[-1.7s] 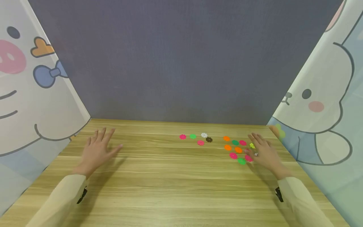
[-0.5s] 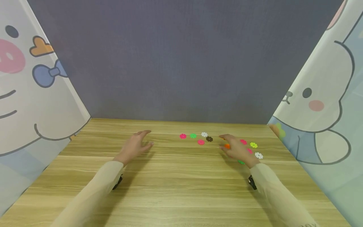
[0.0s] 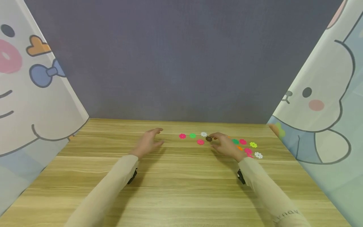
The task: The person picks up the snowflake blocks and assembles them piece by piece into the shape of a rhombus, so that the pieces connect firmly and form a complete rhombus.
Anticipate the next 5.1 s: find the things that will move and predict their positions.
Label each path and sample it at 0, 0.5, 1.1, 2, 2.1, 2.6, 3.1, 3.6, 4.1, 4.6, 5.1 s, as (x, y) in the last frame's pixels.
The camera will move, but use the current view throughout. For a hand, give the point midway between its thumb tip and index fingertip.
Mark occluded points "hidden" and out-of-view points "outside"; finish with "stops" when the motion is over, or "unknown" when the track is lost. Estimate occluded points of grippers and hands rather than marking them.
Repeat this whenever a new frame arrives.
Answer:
magenta snowflake block: (183, 136) (183, 136) (183, 136) (182, 136) (183, 136) (183, 138) (182, 141) (182, 141) (182, 142) (182, 144) (181, 146)
pink snowflake block: (201, 143) (201, 143) (201, 143) (200, 142) (200, 142) (200, 141) (200, 142) (197, 141) (192, 142) (188, 145) (186, 146)
left hand: (162, 136) (172, 136) (179, 136) (184, 137) (184, 137) (184, 139) (182, 144) (182, 143) (182, 145) (182, 148) (180, 149)
right hand: (211, 143) (204, 142) (200, 142) (199, 143) (199, 143) (199, 144) (199, 143) (198, 141) (192, 142) (188, 144) (187, 146)

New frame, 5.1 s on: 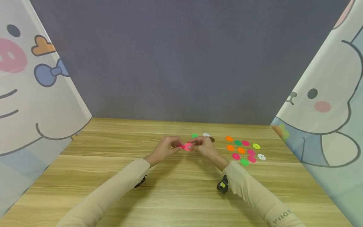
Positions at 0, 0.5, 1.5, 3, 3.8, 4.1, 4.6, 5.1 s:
magenta snowflake block: (183, 147) (181, 148) (174, 150) stops
pink snowflake block: (188, 147) (186, 149) (180, 150) stops
light green snowflake block: (195, 136) (195, 136) (195, 136) (195, 136) (196, 136) (195, 136) (193, 139) (189, 146)
left hand: (182, 150) (180, 152) (174, 154) stops
right hand: (189, 147) (185, 149) (196, 141) (194, 137) (196, 137) (195, 137) (193, 141) (189, 148)

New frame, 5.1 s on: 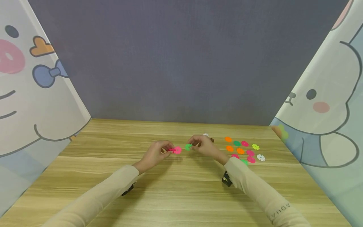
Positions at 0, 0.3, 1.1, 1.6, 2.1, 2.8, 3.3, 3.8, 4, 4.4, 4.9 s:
light green snowflake block: (188, 147) (185, 149) (185, 150) (185, 148) (184, 148) (183, 148) stops
right hand: (188, 149) (185, 151) (184, 151) (184, 150) (183, 151) (202, 144) (211, 141) stops

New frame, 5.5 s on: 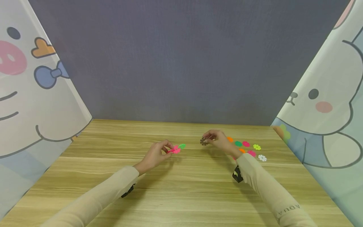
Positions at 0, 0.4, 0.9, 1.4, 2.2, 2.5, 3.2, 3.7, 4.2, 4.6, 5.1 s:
magenta snowflake block: (171, 151) (172, 151) (172, 152) (172, 152) (173, 151) (172, 151) (172, 152) (169, 158) (167, 159) (168, 161) (169, 162)
light green snowflake block: (182, 146) (183, 147) (183, 147) (183, 147) (183, 148) (180, 150) (179, 151) (177, 150) stops
brown snowflake block: (204, 142) (195, 144) (190, 145) (189, 146) (188, 146) (186, 147) (184, 148) (181, 145) stops
right hand: (204, 141) (195, 144) (190, 144) (189, 145) (187, 146) (185, 147) (182, 148) (192, 143) (205, 139) stops

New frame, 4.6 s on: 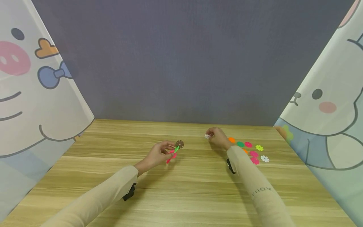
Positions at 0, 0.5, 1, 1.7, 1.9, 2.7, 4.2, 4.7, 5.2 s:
magenta snowflake block: (169, 161) (170, 162) (172, 163) (173, 161) (173, 161) (176, 158) (177, 161) (174, 162) (171, 162)
pink snowflake block: (173, 155) (174, 157) (176, 158) (177, 156) (177, 155) (179, 153) (181, 156) (178, 157) (176, 158)
white snowflake block: (208, 136) (208, 136) (208, 136) (208, 137) (207, 136) (197, 143) (191, 143) (189, 144) (189, 145)
left hand: (174, 152) (175, 152) (176, 151) (177, 150) (177, 149) (179, 147) (181, 149) stops
right hand: (209, 138) (209, 138) (209, 138) (209, 137) (208, 137) (198, 144) (191, 146) (189, 147) (189, 148)

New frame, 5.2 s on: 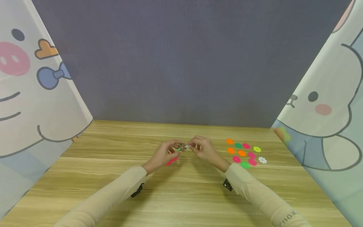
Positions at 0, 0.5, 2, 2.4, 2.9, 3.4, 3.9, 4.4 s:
orange snowflake block: (231, 151) (231, 151) (231, 151) (231, 151) (230, 150) (230, 150) (226, 147) (210, 145)
right hand: (188, 149) (187, 151) (225, 151) (233, 152) (232, 153) (233, 151) (228, 146) (211, 145)

